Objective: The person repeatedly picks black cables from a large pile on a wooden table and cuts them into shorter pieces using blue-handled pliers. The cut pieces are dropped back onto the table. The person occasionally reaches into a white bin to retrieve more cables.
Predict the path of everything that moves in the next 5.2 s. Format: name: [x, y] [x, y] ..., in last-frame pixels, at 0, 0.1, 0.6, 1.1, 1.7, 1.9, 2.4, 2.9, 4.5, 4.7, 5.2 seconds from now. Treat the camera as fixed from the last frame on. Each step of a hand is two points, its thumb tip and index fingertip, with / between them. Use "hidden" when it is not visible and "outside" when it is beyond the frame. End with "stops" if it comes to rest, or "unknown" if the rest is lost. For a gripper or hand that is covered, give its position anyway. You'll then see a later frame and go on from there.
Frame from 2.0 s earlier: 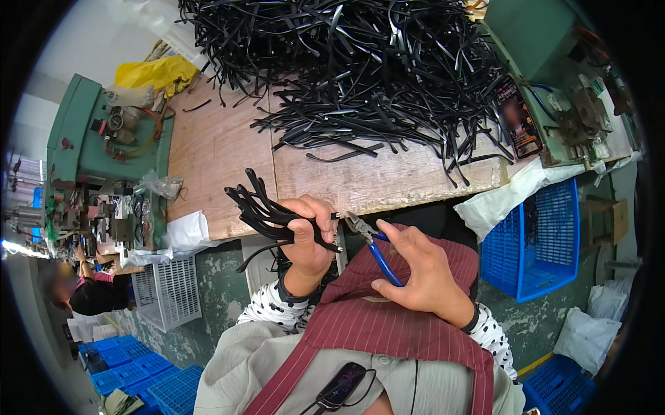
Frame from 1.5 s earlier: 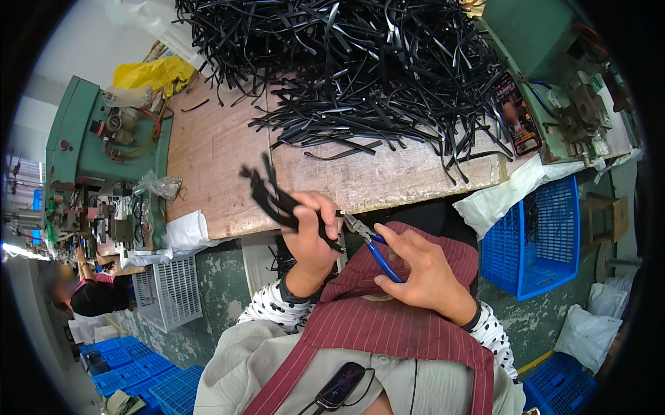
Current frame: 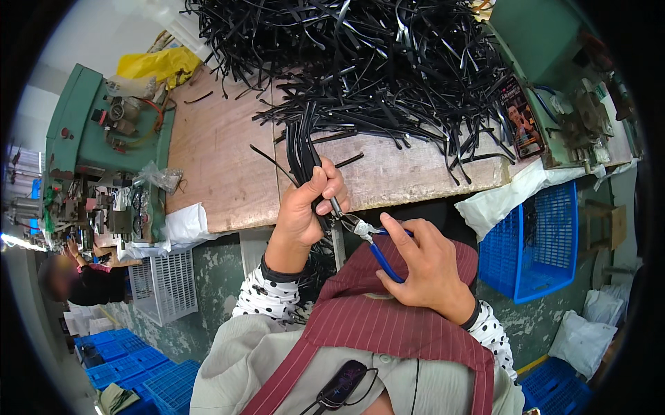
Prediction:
blue-handled pliers: [372, 239] [372, 239] [374, 243] [377, 237] [378, 237] [383, 234] [398, 223] [394, 223] [379, 241] stops
bundle of black plastic strips: [306, 166] [310, 167] [310, 173] [288, 217] [330, 160] [310, 147] [344, 184] [300, 159] [300, 192] [321, 170] [357, 117]
left hand: [315, 166]/[330, 174] [317, 168]/[334, 175] [316, 177]/[331, 184] [332, 212]/[326, 202] [325, 173]/[323, 157] [317, 155]/[307, 150] [325, 183]/[343, 168] [315, 165]/[314, 162] [319, 193]/[323, 191] [324, 177]/[318, 167] [347, 119]/[353, 113]
right hand: [386, 270]/[385, 215] [387, 270]/[385, 216] [391, 271]/[385, 220] [383, 278]/[382, 223] [380, 277]/[385, 222] [383, 276]/[389, 220] [391, 265]/[404, 210] [390, 265]/[402, 210] [385, 279]/[384, 226] [384, 278]/[388, 226] [384, 279]/[392, 226]

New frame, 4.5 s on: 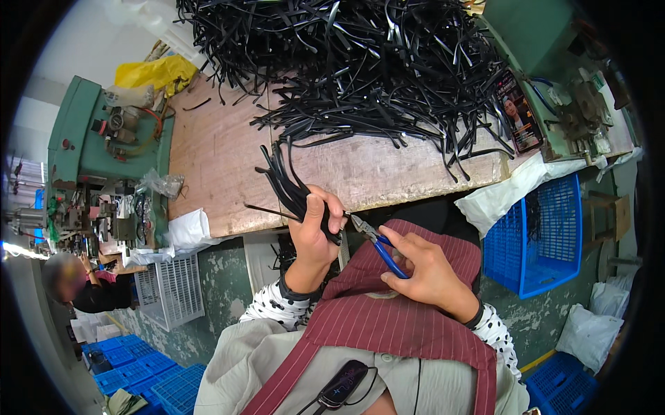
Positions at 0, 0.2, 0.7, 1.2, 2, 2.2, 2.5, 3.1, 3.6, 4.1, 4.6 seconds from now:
blue-handled pliers: [377, 241] [380, 237] [382, 241] [380, 236] [376, 243] [377, 245] [388, 230] [392, 229] [393, 227] [388, 226] [368, 240]
bundle of black plastic strips: [296, 195] [318, 172] [352, 117] [300, 159] [317, 169] [318, 168] [287, 195] [294, 182] [303, 155] [276, 170] [301, 168]
left hand: [315, 195]/[319, 193] [322, 180]/[315, 169] [342, 121]/[348, 114] [313, 155]/[306, 154] [309, 153]/[324, 183] [309, 155]/[324, 185] [290, 202]/[319, 201] [302, 174]/[318, 180] [313, 167]/[294, 161] [286, 171]/[278, 168] [307, 165]/[323, 169]
right hand: [385, 279]/[382, 226] [385, 278]/[386, 225] [385, 278]/[390, 226] [381, 274]/[387, 222] [397, 269]/[387, 218] [400, 272]/[387, 222] [399, 268]/[396, 213] [396, 267]/[396, 216] [393, 266]/[399, 215] [389, 266]/[394, 214] [384, 270]/[377, 217]

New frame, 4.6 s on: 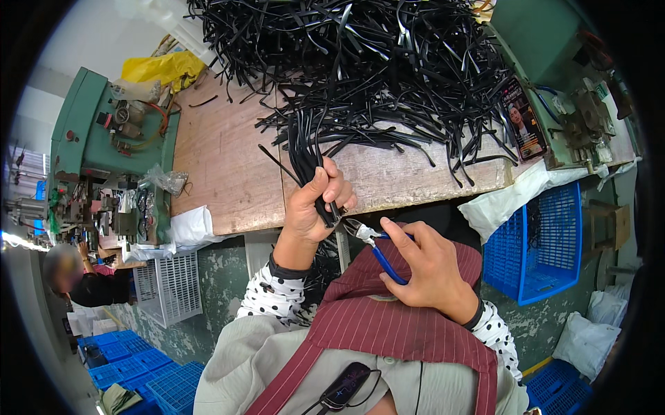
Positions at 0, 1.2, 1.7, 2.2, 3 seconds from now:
blue-handled pliers: [374, 242] [377, 240] [375, 245] [375, 244] [401, 181]
bundle of black plastic strips: [311, 168] [309, 236] [277, 216] hidden hidden
left hand: [316, 166]/[332, 170] [349, 215]/[335, 210] [303, 230]/[297, 228] [309, 152]/[304, 146] [357, 158]/[351, 152]
right hand: [388, 272]/[384, 220] [383, 288]/[381, 226] [380, 287]/[377, 234] [376, 289]/[377, 234] [389, 223]/[405, 175]

